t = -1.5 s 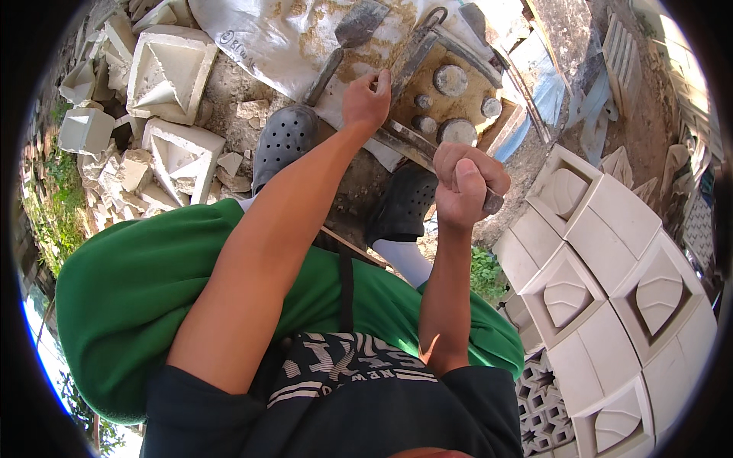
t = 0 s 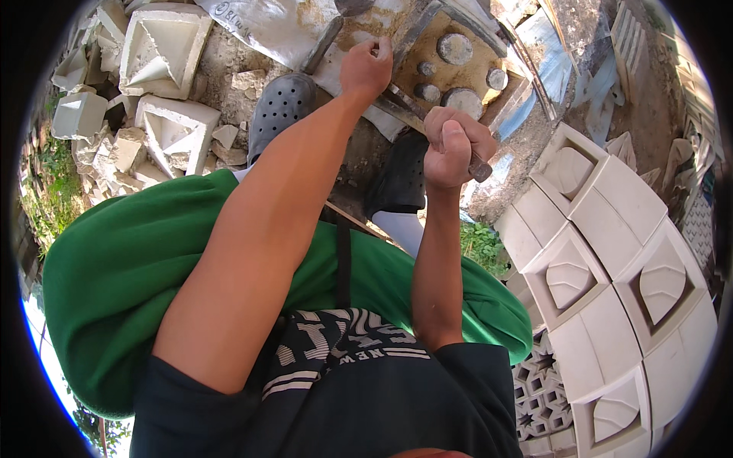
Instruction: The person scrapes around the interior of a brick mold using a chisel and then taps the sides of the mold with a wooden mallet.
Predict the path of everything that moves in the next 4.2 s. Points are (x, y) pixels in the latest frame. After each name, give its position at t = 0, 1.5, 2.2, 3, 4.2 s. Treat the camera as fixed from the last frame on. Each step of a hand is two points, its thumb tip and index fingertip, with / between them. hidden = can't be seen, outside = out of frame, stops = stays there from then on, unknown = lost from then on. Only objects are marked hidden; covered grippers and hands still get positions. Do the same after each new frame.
metal chisel-like tool with a flat head: (419, 124) (429, 108) (432, 107) (438, 104) (437, 100)
right hand: (461, 132)/(449, 143) (460, 94)/(449, 113) (470, 106)/(457, 127) (473, 91)/(457, 105) (467, 77)/(465, 106)

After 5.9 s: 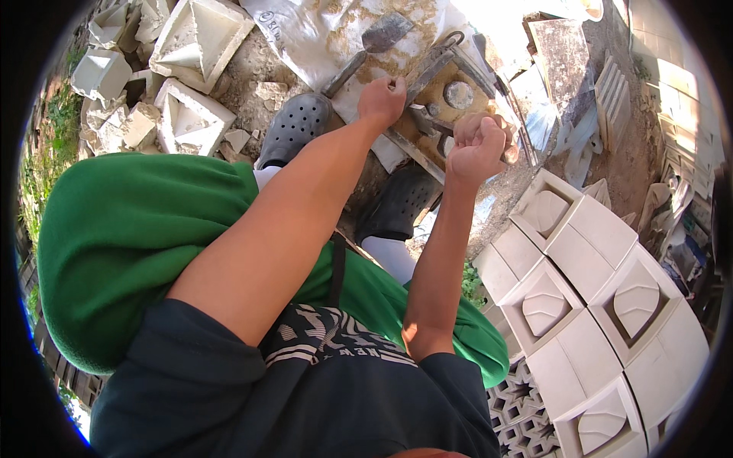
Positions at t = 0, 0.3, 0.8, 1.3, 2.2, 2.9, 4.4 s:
metal chisel-like tool with a flat head: (438, 126) (440, 117) (452, 108) (459, 80) (476, 69) stops
right hand: (484, 121)/(475, 141) (485, 116)/(472, 136) (507, 105)/(488, 124) (509, 73)/(489, 86) (521, 53)/(506, 64) (515, 56)/(509, 86) (509, 57)/(502, 82)

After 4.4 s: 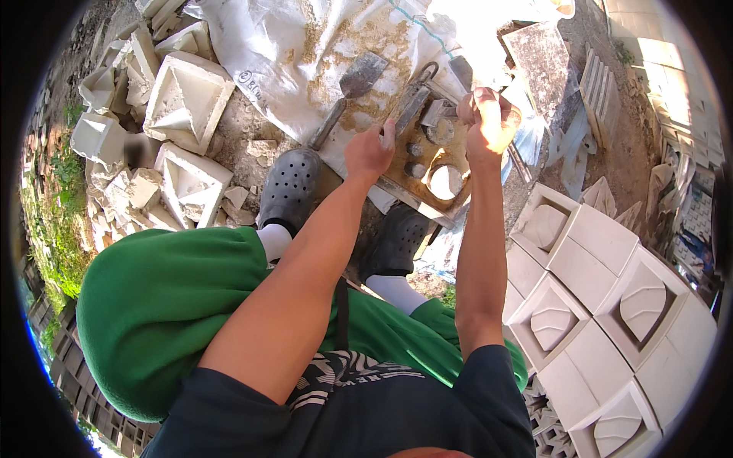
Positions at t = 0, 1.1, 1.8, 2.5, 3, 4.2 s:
right hand: (481, 94)/(477, 121) (479, 100)/(472, 124) (495, 94)/(487, 118) (493, 107)/(492, 134) (473, 93)/(472, 118) (490, 105)/(488, 129)

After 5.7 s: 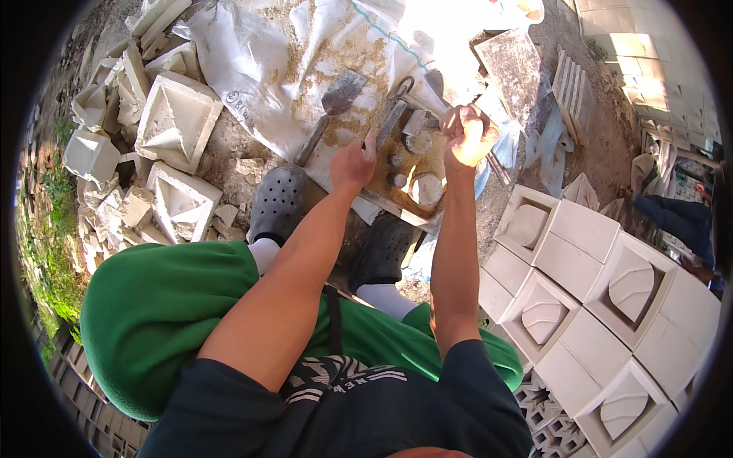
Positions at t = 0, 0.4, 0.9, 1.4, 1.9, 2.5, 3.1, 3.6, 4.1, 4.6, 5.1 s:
metal chisel-like tool with a flat head: (429, 123) (422, 118) (428, 126) (431, 129) (441, 127) (439, 132) (445, 131) (426, 133) (433, 129) (431, 127) (418, 144)
right hand: (459, 107)/(453, 128) (443, 95)/(444, 121) (467, 113)/(460, 133) (476, 129)/(470, 150) (485, 130)/(479, 147) (490, 129)/(476, 147) (484, 132)/(471, 145) (439, 115)/(434, 126) (468, 114)/(456, 131) (471, 121)/(459, 137) (454, 136)/(448, 161)

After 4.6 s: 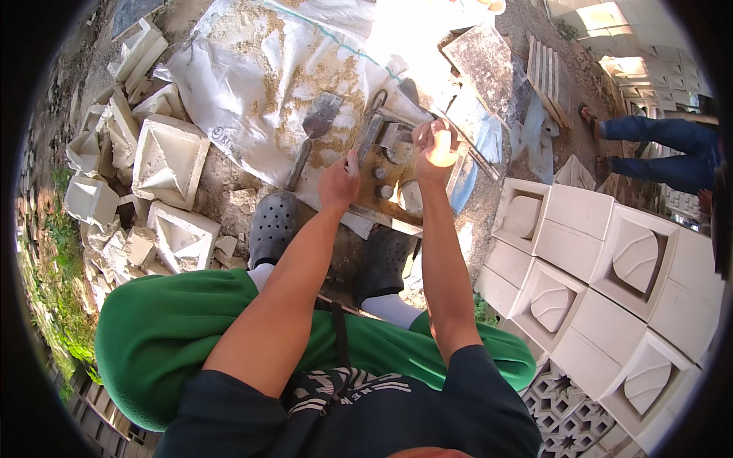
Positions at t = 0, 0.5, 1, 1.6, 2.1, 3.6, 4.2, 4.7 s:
metal chisel-like tool with a flat head: (403, 136) (392, 155) (386, 153) (397, 162) (395, 162) (393, 150) stops
right hand: (440, 123)/(432, 141) (425, 141)/(424, 166) (411, 133)/(409, 156) (431, 147)/(427, 171) (432, 157)/(435, 181) (421, 129)/(421, 152) (428, 139)/(428, 165) (429, 141)/(426, 168)

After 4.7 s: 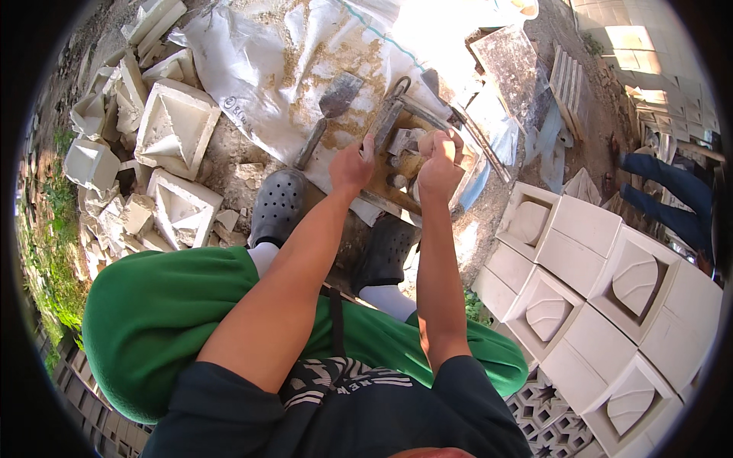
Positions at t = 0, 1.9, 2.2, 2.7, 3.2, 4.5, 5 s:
right hand: (451, 135)/(445, 161) (438, 115)/(433, 136) (446, 125)/(440, 146) (445, 124)/(439, 141) (436, 118)/(431, 139) (454, 136)/(446, 155) (439, 135)/(436, 158)

